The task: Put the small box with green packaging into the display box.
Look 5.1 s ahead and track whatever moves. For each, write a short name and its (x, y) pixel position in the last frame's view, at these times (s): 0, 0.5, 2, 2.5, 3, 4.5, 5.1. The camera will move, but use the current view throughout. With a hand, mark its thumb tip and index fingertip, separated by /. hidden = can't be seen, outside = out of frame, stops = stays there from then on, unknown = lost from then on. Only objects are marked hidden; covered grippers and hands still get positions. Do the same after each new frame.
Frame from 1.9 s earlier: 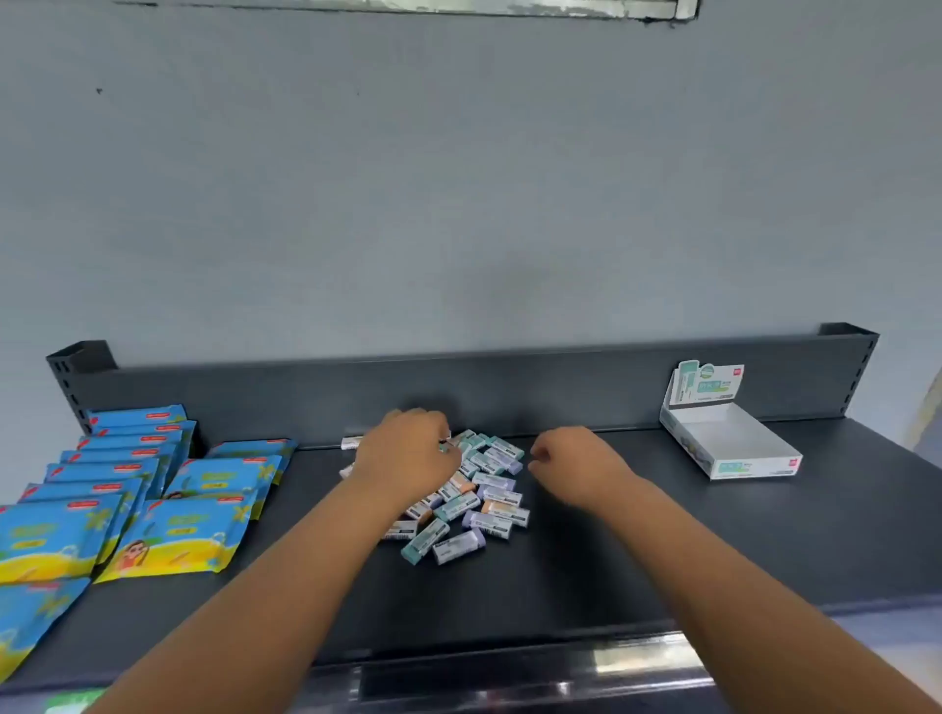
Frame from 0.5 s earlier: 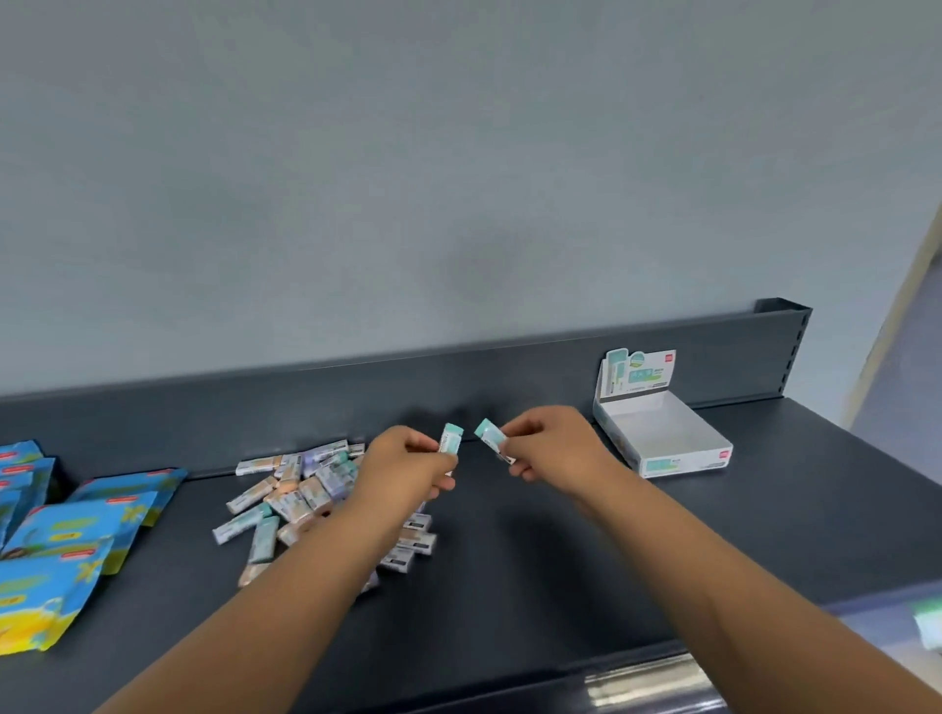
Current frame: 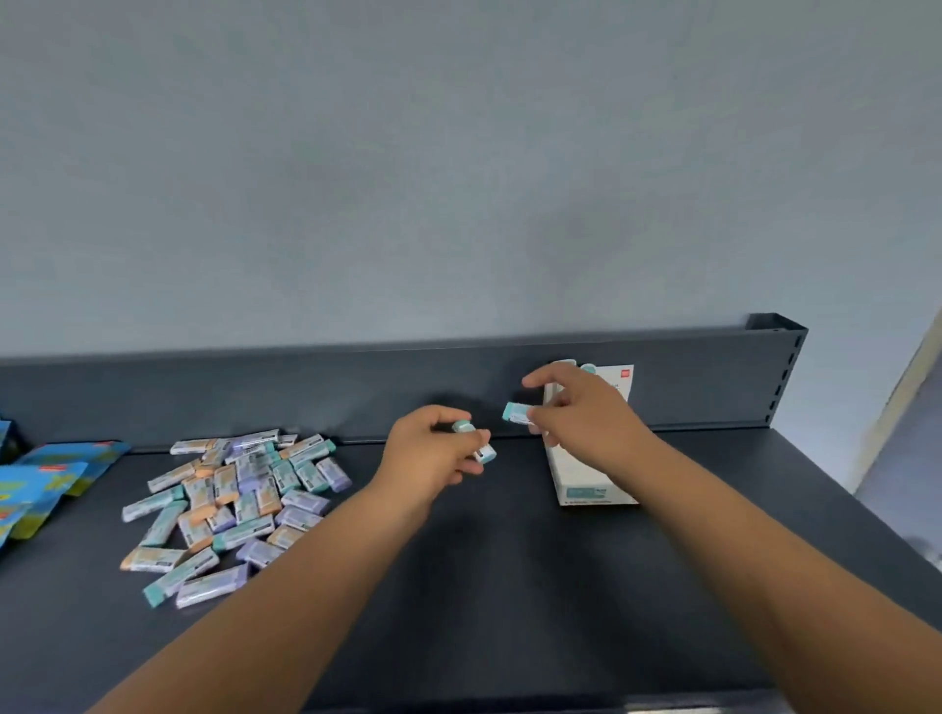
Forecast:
small green box: (474, 442) (553, 421) (566, 410) (570, 426) stops
small green box: (520, 414) (587, 420) (578, 418) (573, 419) (570, 416) (568, 426) (568, 426)
left hand: (487, 431)/(474, 420) (556, 411)/(542, 404) (570, 418)/(563, 403) (561, 427)/(560, 422) (543, 419)/(548, 420) (552, 418)/(517, 424) (455, 478)/(417, 468)
right hand: (539, 411)/(523, 390) (599, 429)/(605, 413) (580, 427)/(568, 411) (584, 419)/(582, 419) (582, 417)/(587, 411) (583, 405)/(586, 409) (470, 467)/(485, 428)

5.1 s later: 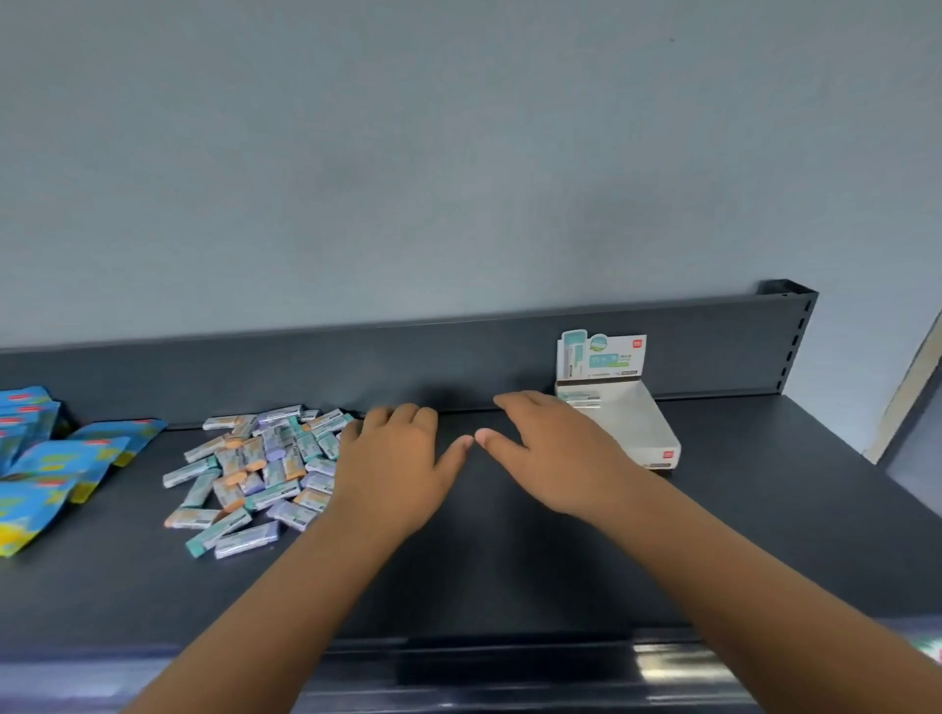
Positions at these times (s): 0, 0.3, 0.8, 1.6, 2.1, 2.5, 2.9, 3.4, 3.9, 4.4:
small green box: hidden hidden hidden (298, 416) (319, 424) (363, 427) (428, 420) (559, 374) (592, 378) (578, 389)
small green box: hidden hidden hidden (347, 433) (390, 424) (424, 428) (487, 401) (609, 380) (593, 387) (577, 389)
left hand: (467, 437)/(432, 433) (385, 450)/(367, 450) (286, 436)/(290, 416) (305, 445)/(321, 441) (340, 431)/(337, 421) (377, 436)/(380, 426) (444, 430)/(445, 422) (568, 384)/(564, 383) (593, 390)/(589, 387) (584, 400)/(582, 396)
right hand: (481, 427)/(496, 394) (409, 449)/(437, 419) (323, 445)/(342, 440) (343, 432)/(338, 430) (388, 423)/(385, 412) (428, 432)/(423, 412) (486, 403)/(490, 391) (620, 376)/(618, 369) (599, 380)/(601, 391) (589, 373)/(596, 376)

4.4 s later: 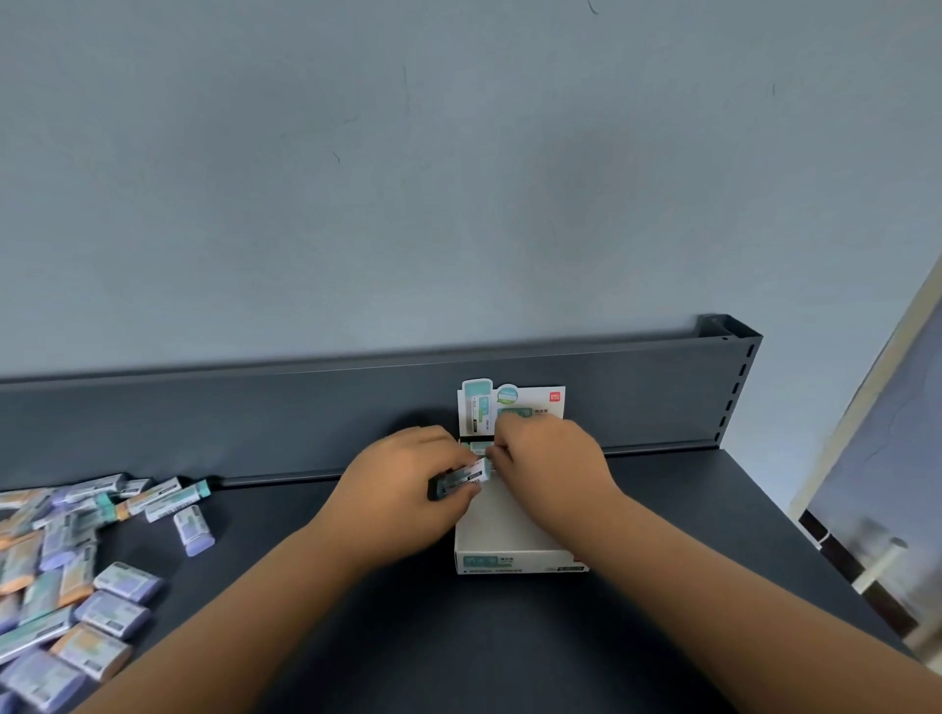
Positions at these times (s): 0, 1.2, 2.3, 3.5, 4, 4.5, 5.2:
small green box: (462, 476) (491, 482) hidden (484, 477) stops
small green box: hidden hidden hidden hidden outside (65, 494) (44, 480)
small green box: hidden hidden hidden (47, 533) (123, 510) (124, 523) (69, 504)
left hand: (476, 483)/(477, 473) (473, 466)/(463, 459) (460, 480)/(417, 471) outside outside/(21, 499) (52, 511)/(71, 494) (36, 463)/(36, 478)
right hand: (491, 435)/(503, 437) (515, 471)/(513, 476) (467, 475)/(488, 474) (61, 530)/(119, 522) (126, 521)/(140, 505) (139, 520)/(145, 502) (75, 491)/(105, 468)

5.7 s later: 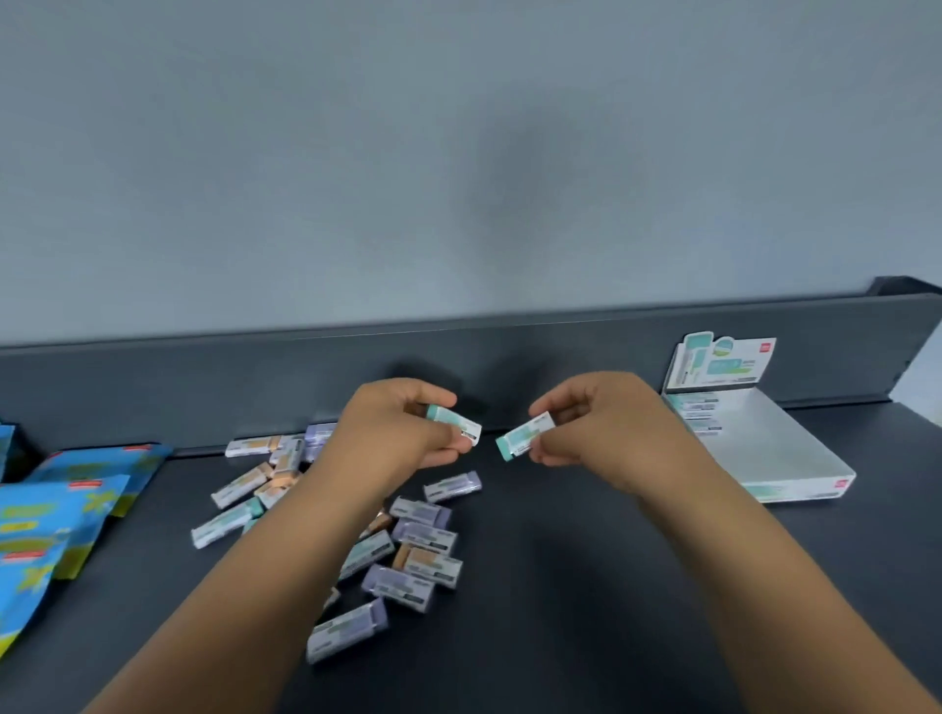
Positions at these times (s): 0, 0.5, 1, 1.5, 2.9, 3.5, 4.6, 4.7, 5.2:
small green box: (453, 424) (528, 426) (683, 404) (690, 389) (700, 408) (707, 407) (708, 430) stops
small green box: (525, 436) (625, 422) (756, 399) (726, 408) (715, 401) hidden (706, 424) stops
left hand: (455, 438)/(454, 407) (543, 437)/(526, 426) (685, 412)/(662, 410) (702, 394)/(682, 392) (701, 420)/(700, 402) (696, 418)/(685, 400) (542, 496)/(496, 474) (484, 506)/(443, 484) (297, 541)/(275, 501)
right hand: (543, 454)/(534, 424) (628, 429)/(635, 404) (775, 397)/(754, 375) (734, 407)/(735, 394) (737, 406)/(724, 398) (743, 405)/(733, 398) (605, 493)/(596, 451) (547, 506)/(544, 461) (374, 517)/(403, 460)

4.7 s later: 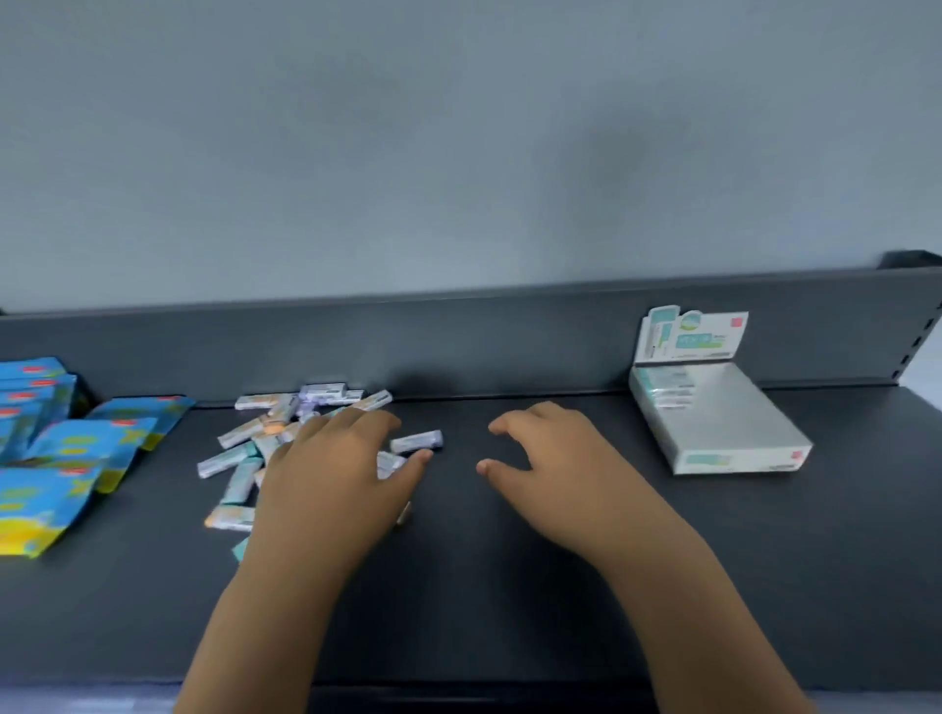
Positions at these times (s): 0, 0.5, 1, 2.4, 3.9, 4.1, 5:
small green box: (241, 481) (241, 481) (241, 481) (227, 442) (610, 381) (665, 366) (660, 359)
small green box: hidden hidden hidden (327, 423) (667, 378) (732, 367) (672, 408)
left hand: (424, 452)/(397, 433) (269, 471)/(259, 441) (236, 422)/(235, 405) (219, 450)/(241, 406) (602, 397)/(609, 372) (656, 380)/(667, 362) (653, 362)/(652, 355)
right hand: (479, 454)/(490, 418) (329, 454)/(365, 412) (321, 421)/(339, 410) (316, 434)/(315, 429) (675, 386)/(667, 382) (745, 372)/(731, 364) (683, 398)/(683, 395)

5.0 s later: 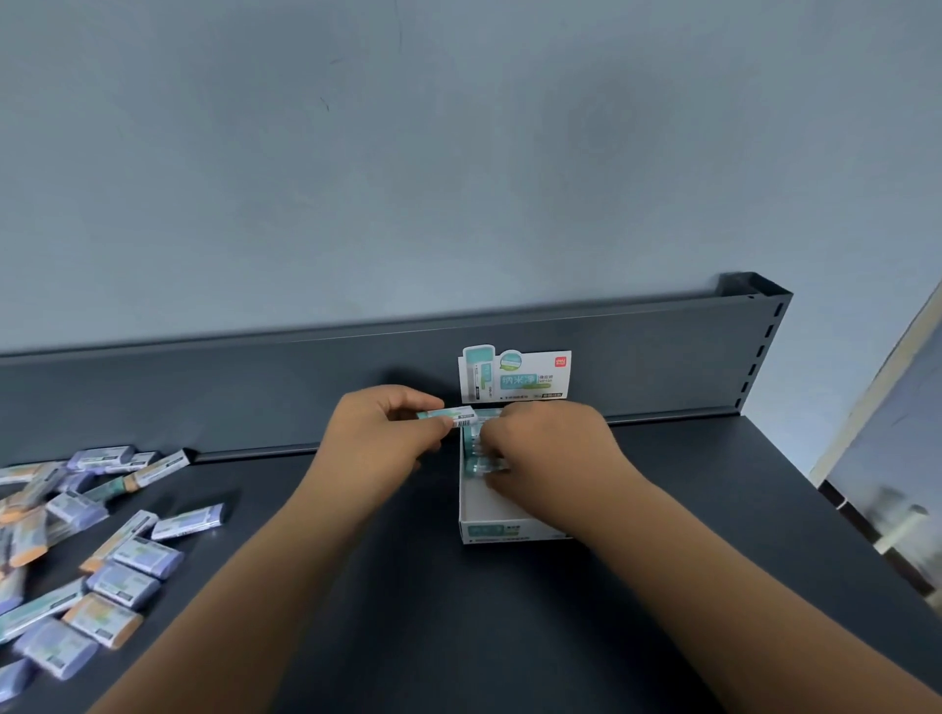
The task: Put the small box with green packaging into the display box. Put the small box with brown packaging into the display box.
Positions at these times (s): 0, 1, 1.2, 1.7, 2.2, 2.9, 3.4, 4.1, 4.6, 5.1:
small green box: (447, 417) (493, 451) (493, 461) (490, 457) (490, 454) (486, 462) stops
left hand: (448, 419)/(448, 409) (503, 459)/(503, 432) (484, 455)/(489, 447) (479, 450)/(476, 444) (478, 447)/(476, 421) (399, 504)/(354, 473) (114, 521)/(106, 491) outside outside outside
right hand: (490, 455)/(495, 449) (505, 467)/(510, 442) (500, 467)/(506, 451) (500, 459)/(509, 445) (493, 466)/(510, 440) (415, 475)/(451, 448) (127, 529)/(211, 504) (20, 528)/(91, 477) (53, 534)/(59, 496) outside/(2, 596)

